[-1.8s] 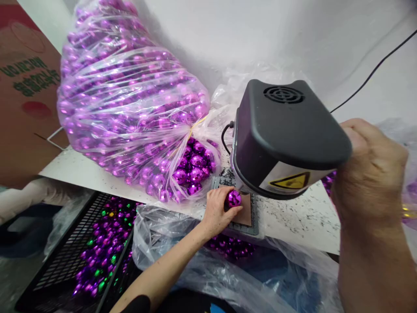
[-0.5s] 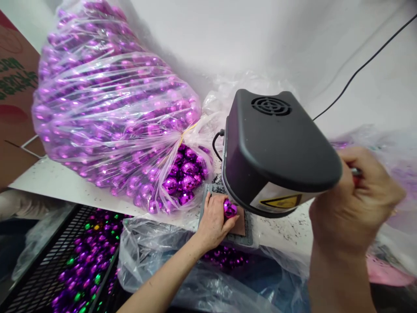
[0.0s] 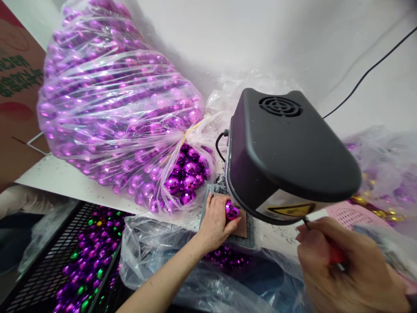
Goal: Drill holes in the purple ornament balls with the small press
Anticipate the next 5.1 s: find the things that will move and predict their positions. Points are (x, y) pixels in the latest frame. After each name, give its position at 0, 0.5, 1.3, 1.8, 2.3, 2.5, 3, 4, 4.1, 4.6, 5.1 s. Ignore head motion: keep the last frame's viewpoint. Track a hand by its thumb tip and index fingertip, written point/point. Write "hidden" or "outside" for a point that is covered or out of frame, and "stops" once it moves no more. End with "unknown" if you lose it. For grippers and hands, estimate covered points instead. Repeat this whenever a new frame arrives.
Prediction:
press feed lever with red knob: (332, 252) (318, 257) (326, 252) (356, 169) (350, 163) (353, 160) (350, 163) (356, 163) (356, 162) (357, 163) (339, 257)
shiny purple ornament ball: (232, 210) (231, 209) (232, 209) (234, 268) hidden hidden hidden hidden hidden hidden hidden
left hand: (237, 218)/(236, 205) (237, 217)/(233, 202) (236, 216)/(233, 201) (242, 285)/(238, 250) (204, 270)/(203, 257) (193, 226)/(198, 221) (192, 182)/(198, 169) (233, 216)/(227, 200) (235, 217)/(229, 199) (237, 218)/(233, 201) (237, 218)/(235, 204)
right hand: (302, 228)/(301, 225) (288, 234)/(288, 223) (301, 224)/(298, 215) (322, 148)/(315, 163) (317, 144)/(314, 166) (320, 144)/(316, 163) (318, 144)/(311, 161) (328, 139)/(319, 162) (328, 139)/(319, 162) (316, 143)/(316, 160) (302, 228)/(301, 226)

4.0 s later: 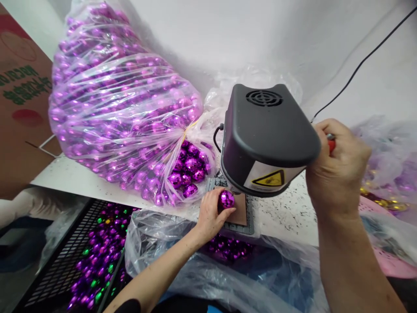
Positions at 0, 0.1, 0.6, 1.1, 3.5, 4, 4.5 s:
press feed lever with red knob: (330, 143) (331, 143) (332, 144) (319, 225) (318, 141) stops
left hand: (233, 206)/(227, 191) (235, 207)/(229, 191) (237, 207)/(233, 192) (236, 207)/(235, 195) (214, 242)/(208, 221) unknown
right hand: (306, 125)/(303, 146) (306, 125)/(303, 146) (298, 129)/(300, 145) (290, 206)/(289, 204) outside/(394, 67) unknown

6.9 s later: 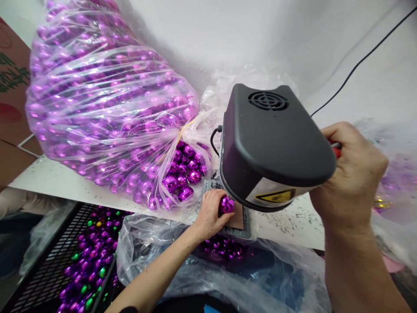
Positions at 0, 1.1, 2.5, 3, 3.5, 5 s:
press feed lever with red knob: (337, 151) (333, 225) (281, 229) (341, 151) (338, 150) hidden
left hand: (232, 210)/(230, 196) (233, 209)/(233, 200) (233, 210)/(232, 197) (235, 219)/(230, 199) (219, 256)/(218, 230) (108, 230)/(118, 221)
right hand: (307, 132)/(304, 147) (298, 200)/(302, 203) (268, 215)/(264, 214) (316, 135)/(309, 148) (311, 140)/(306, 147) unknown

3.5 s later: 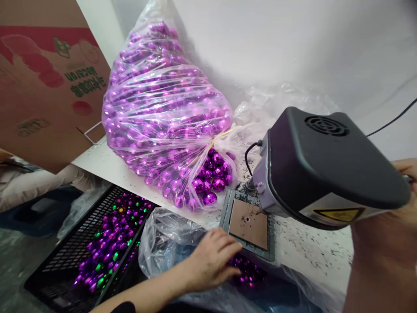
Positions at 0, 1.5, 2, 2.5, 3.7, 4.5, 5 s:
press feed lever with red knob: (408, 181) hidden hidden hidden (413, 180) outside (367, 272)
shiny purple ornament ball: hidden (142, 217) (175, 197) (209, 177) (255, 214) stops
left hand: (240, 268)/(242, 241) (145, 214)/(150, 209) (206, 187)/(212, 182) (213, 182)/(211, 167) (261, 224)/(256, 208) (257, 224)/(256, 208) (257, 224)/(258, 213)

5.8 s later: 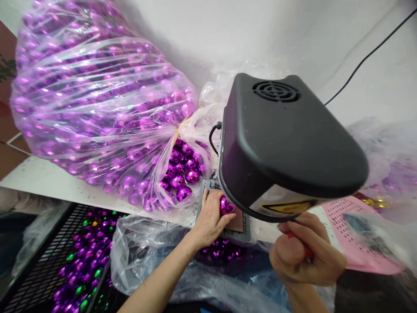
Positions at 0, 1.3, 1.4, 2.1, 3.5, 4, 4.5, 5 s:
press feed lever with red knob: (304, 248) (350, 163) (354, 155) (351, 154) (359, 152) stops
shiny purple ornament ball: hidden hidden hidden (195, 193) (224, 204) (217, 200) (223, 205) (226, 206)
left hand: (233, 213)/(232, 198) (196, 192)/(200, 188) (195, 184)/(199, 175) (188, 184)/(202, 183) (231, 209)/(227, 196) (218, 204)/(218, 191) (227, 210)/(226, 195) (234, 212)/(234, 202)

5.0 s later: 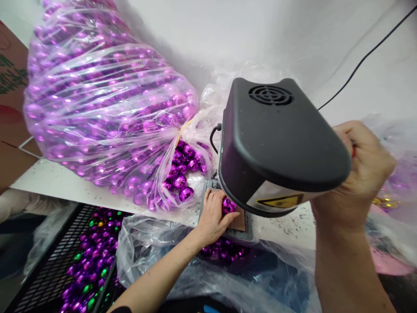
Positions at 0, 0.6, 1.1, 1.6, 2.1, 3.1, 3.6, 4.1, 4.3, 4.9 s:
press feed lever with red knob: (353, 150) (344, 152) (353, 203) (321, 245) (308, 248) (364, 181) (360, 177) (356, 175) (358, 174) (349, 151)
shiny purple ornament ball: (186, 195) (186, 195) (186, 195) (186, 195) (186, 195) (186, 195) (186, 195) (191, 190) (190, 193) (216, 205)
left hand: (236, 212)/(235, 201) (236, 211)/(236, 201) (235, 211)/(234, 198) (236, 212)/(235, 199) (236, 212)/(234, 198) (236, 211)/(230, 196) (228, 271)/(219, 228) (192, 196)/(195, 185) (191, 192)/(191, 180) (221, 208)/(217, 192)
right hand: (327, 130)/(312, 151) (313, 132)/(308, 151) (304, 185)/(309, 185) (291, 218)/(292, 225) (282, 222)/(278, 215) (329, 162)/(317, 171) unknown

